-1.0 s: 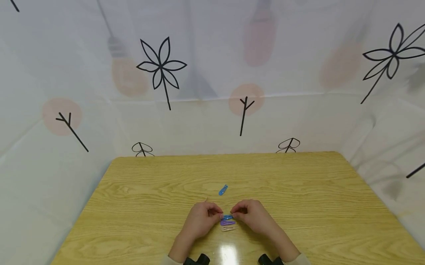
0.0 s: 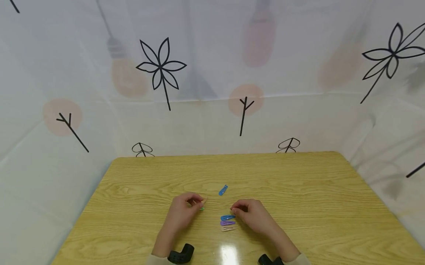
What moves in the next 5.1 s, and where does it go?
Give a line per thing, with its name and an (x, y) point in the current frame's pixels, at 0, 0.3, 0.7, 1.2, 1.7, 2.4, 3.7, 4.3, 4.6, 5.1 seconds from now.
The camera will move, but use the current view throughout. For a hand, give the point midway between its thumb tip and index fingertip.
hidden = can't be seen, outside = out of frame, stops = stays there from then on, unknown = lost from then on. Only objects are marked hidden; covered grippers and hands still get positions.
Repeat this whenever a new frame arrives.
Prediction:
green hair clip: (199, 208) (197, 209) (197, 209) (206, 209) (221, 210) (224, 209) (224, 203) stops
left hand: (209, 204) (206, 208) (205, 210) (212, 211) (225, 213) (229, 211) (226, 205) stops
right hand: (238, 211) (237, 211) (237, 211) (237, 210) (233, 210) (232, 211) (234, 205) stops

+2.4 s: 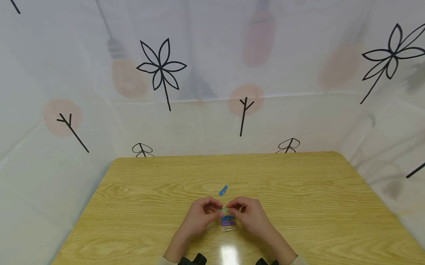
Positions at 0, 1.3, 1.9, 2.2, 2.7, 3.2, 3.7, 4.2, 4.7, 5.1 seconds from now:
right hand: (232, 211) (234, 206) (234, 202) (234, 203) (234, 204) (235, 206) stops

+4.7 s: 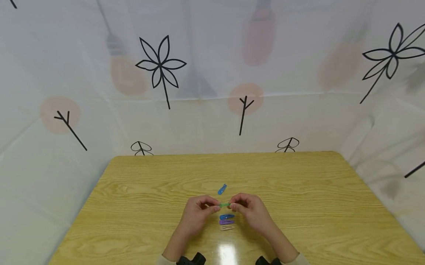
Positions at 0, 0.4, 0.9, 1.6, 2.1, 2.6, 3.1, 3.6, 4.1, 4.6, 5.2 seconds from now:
green hair clip: (224, 205) (224, 205) (224, 205) (224, 204) (224, 206) (225, 210) (225, 211) stops

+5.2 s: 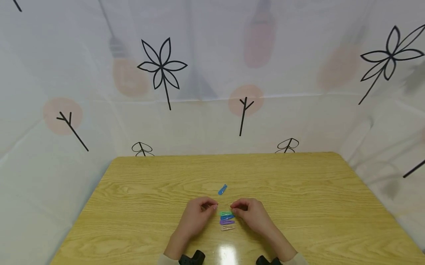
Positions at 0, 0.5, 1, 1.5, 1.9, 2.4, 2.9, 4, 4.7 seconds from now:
pink hair clip: hidden (203, 201) (203, 202) (203, 202) (209, 203) (221, 206) stops
left hand: (223, 207) (213, 200) (212, 204) (211, 205) (216, 204) (225, 209) (227, 211) (228, 210) (228, 207)

